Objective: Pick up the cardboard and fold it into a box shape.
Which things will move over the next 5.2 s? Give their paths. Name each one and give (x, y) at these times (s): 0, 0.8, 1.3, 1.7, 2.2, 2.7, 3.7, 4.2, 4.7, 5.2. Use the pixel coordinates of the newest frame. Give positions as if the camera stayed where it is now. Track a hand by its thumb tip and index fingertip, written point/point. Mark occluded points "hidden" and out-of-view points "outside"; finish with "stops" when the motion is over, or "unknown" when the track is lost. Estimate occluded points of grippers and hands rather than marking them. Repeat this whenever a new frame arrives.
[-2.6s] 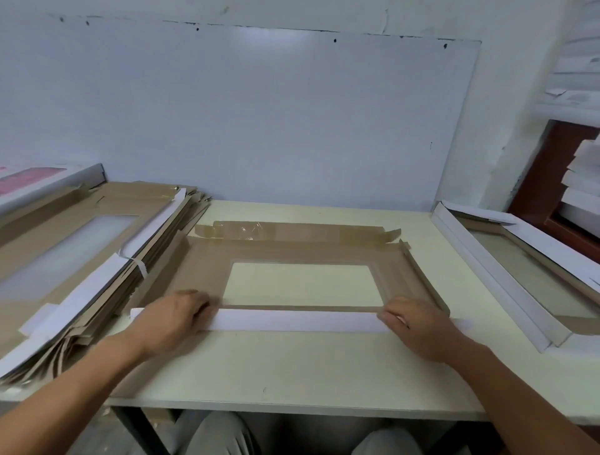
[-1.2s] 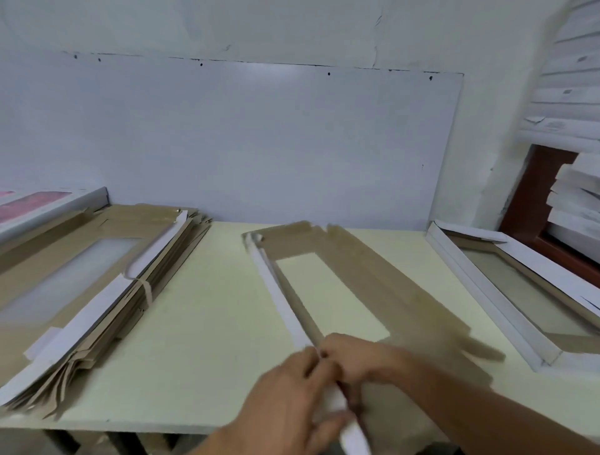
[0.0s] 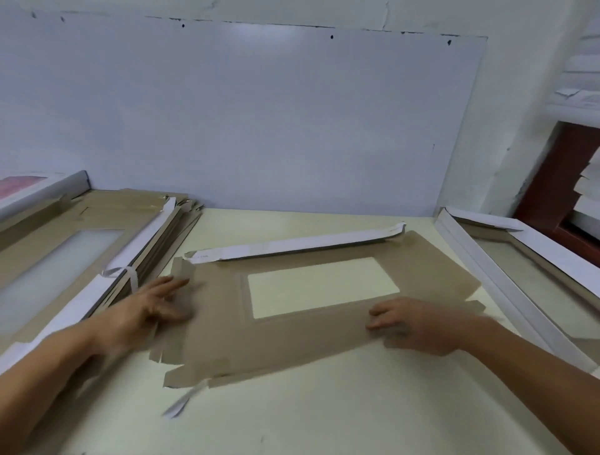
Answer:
brown and white cardboard box blank with window: (321, 289) (311, 281) (311, 282) (308, 293) (308, 295) (312, 281) (293, 279) stops
left hand: (161, 326)/(195, 319) (267, 370)/(268, 317) (235, 313)/(224, 320) (276, 326)/(282, 310) (235, 322)/(227, 286) outside/(357, 420) (275, 389)/(277, 389) (246, 399)/(252, 407) (281, 378)/(275, 357) (306, 363)/(309, 344)
right hand: (383, 341)/(369, 323) (369, 326)/(373, 296) (360, 335)/(362, 326) (309, 335)/(305, 311) (395, 337)/(390, 315) (303, 346)/(316, 359) (316, 391)/(309, 377) (330, 372)/(328, 361) (296, 361)/(292, 323) (324, 331)/(323, 332)

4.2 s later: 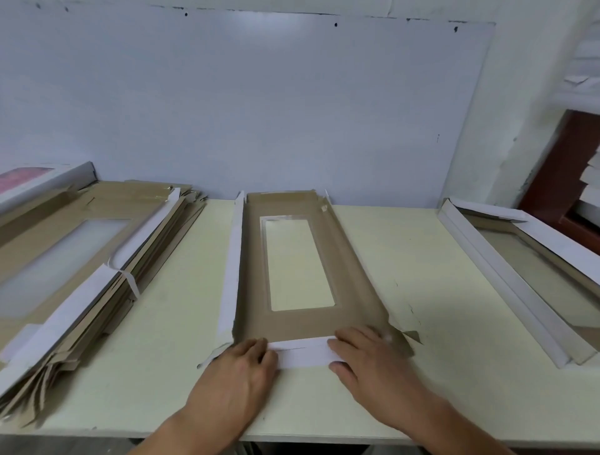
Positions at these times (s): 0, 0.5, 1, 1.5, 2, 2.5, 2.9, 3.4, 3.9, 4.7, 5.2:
brown and white cardboard box blank with window: (296, 265) (297, 266) (299, 268) (311, 282) (327, 285) (327, 274) stops
left hand: (249, 380)/(256, 388) (284, 362)/(278, 342) (308, 347)/(311, 330) (215, 346)/(222, 357) (323, 371)/(373, 395) (285, 388)/(280, 391) (265, 391)/(282, 336) (265, 382)/(271, 380) (268, 349)/(274, 351) (305, 376)/(273, 324) (188, 333)/(228, 304)
right hand: (332, 356)/(330, 347) (298, 346)/(295, 310) (326, 317)/(325, 319) (386, 304)/(389, 302) (280, 301)/(285, 305) (356, 394)/(330, 348) (367, 355)/(349, 334) (365, 428)/(368, 386) (347, 355)/(346, 359) (356, 374)/(358, 322) (342, 329)/(359, 351)

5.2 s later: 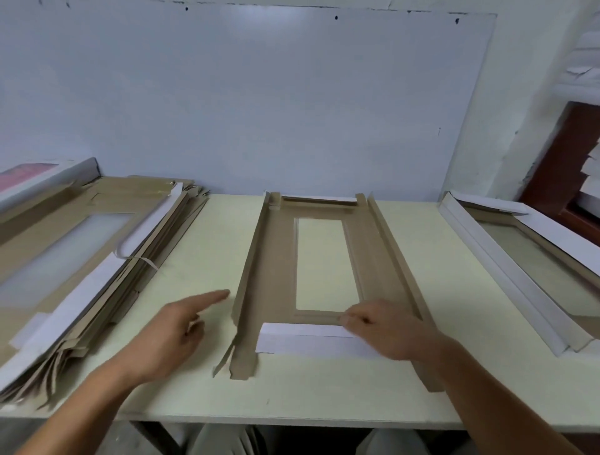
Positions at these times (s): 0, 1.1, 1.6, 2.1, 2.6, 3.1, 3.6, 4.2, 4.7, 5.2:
brown and white cardboard box blank with window: (324, 265) (326, 266) (327, 265) (325, 265) (325, 266) (323, 267) (324, 267) (319, 266) (318, 267) (325, 296)
left hand: (193, 321)/(231, 294) (267, 332)/(261, 342) (277, 333)/(271, 334) (273, 339)/(270, 345) (276, 337)/(286, 335) (290, 415)/(294, 321) (286, 345)/(298, 334) (276, 312)/(283, 310) (317, 344)/(316, 344) (231, 385)/(245, 375)
right hand: (342, 318)/(358, 339) (379, 353)/(398, 375) (406, 330)/(397, 324) (399, 343)/(408, 333) (442, 378)/(393, 351) (391, 341)/(386, 344) (394, 349)/(390, 340) (392, 322)/(381, 305) (367, 346)/(380, 353) (381, 340)/(368, 325)

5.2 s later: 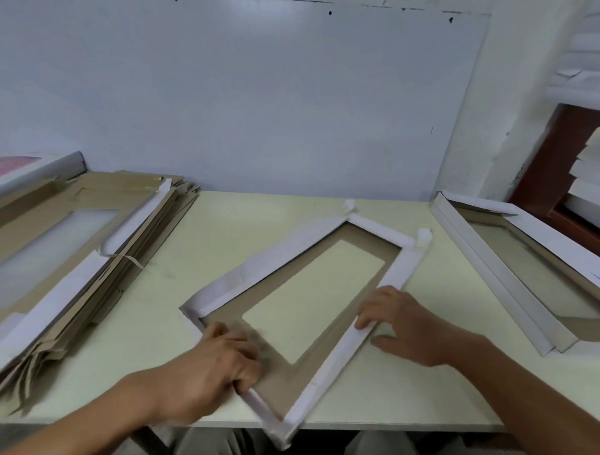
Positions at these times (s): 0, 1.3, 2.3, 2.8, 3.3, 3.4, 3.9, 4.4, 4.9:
brown and white cardboard box blank with window: (314, 296) (312, 261) (313, 261) (314, 260) (316, 263) (313, 261) stops
left hand: (215, 388)/(229, 378) (238, 348)/(262, 340) (263, 337)/(256, 346) (265, 334)/(256, 343) (282, 363)/(275, 343) (281, 401)/(287, 338) (273, 331)/(255, 342) (257, 307)/(251, 318) (297, 343)/(291, 343)
right hand: (370, 341)/(357, 326) (308, 362)/(311, 341) (316, 422)/(315, 408) (390, 337)/(388, 341) (384, 341)/(390, 347) (379, 335)/(386, 341) (382, 337)/(381, 329) (380, 321)/(391, 345) (362, 320)/(366, 314)

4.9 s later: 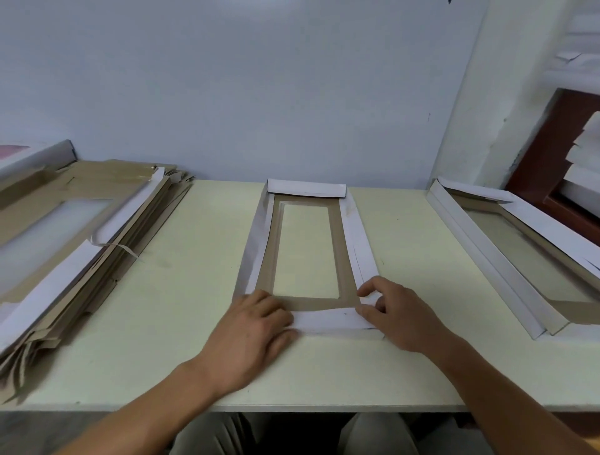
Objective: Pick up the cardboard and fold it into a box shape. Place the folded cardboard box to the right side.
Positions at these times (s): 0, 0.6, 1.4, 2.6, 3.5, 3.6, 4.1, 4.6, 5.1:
brown and white cardboard box blank with window: (306, 251) (316, 256) (303, 253) (538, 243) stops
brown and white cardboard box blank with window: (41, 246) (41, 246) (41, 246) (41, 246) (28, 238) (27, 238) (22, 234) (183, 249) (281, 280)
left hand: (292, 329)/(286, 329) (290, 329)/(293, 328) (296, 338)/(291, 352) unknown
right hand: (356, 306)/(360, 300) (339, 329)/(347, 318) (369, 322)/(358, 338) unknown

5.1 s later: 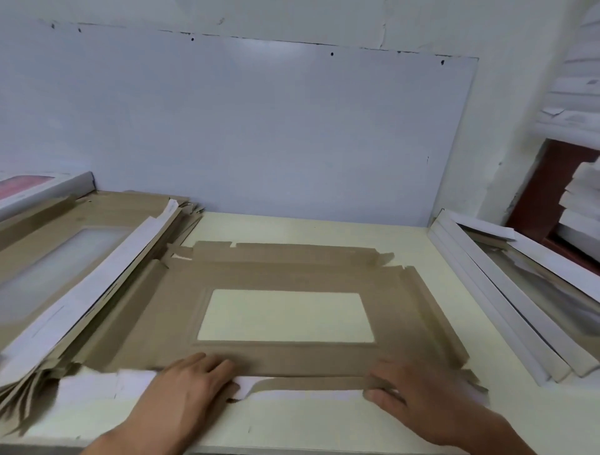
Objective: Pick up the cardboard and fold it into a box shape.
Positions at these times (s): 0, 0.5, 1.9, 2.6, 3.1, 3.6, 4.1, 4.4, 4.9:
brown and white cardboard box blank with window: (286, 316) (286, 312) (290, 318) (290, 317) (298, 310) (318, 303) (309, 296) (287, 299) (284, 296)
left hand: (232, 388)/(219, 396) (280, 394)/(305, 370) (288, 379)/(287, 336) (187, 371)/(182, 316) unknown
right hand: (363, 387)/(377, 387) (301, 402)/(286, 378) (348, 346)/(326, 328) (371, 371)/(370, 335) (307, 397)/(303, 405) (316, 339)/(293, 341) (365, 332)/(380, 335) (312, 345)/(296, 329) (367, 373)/(369, 322)

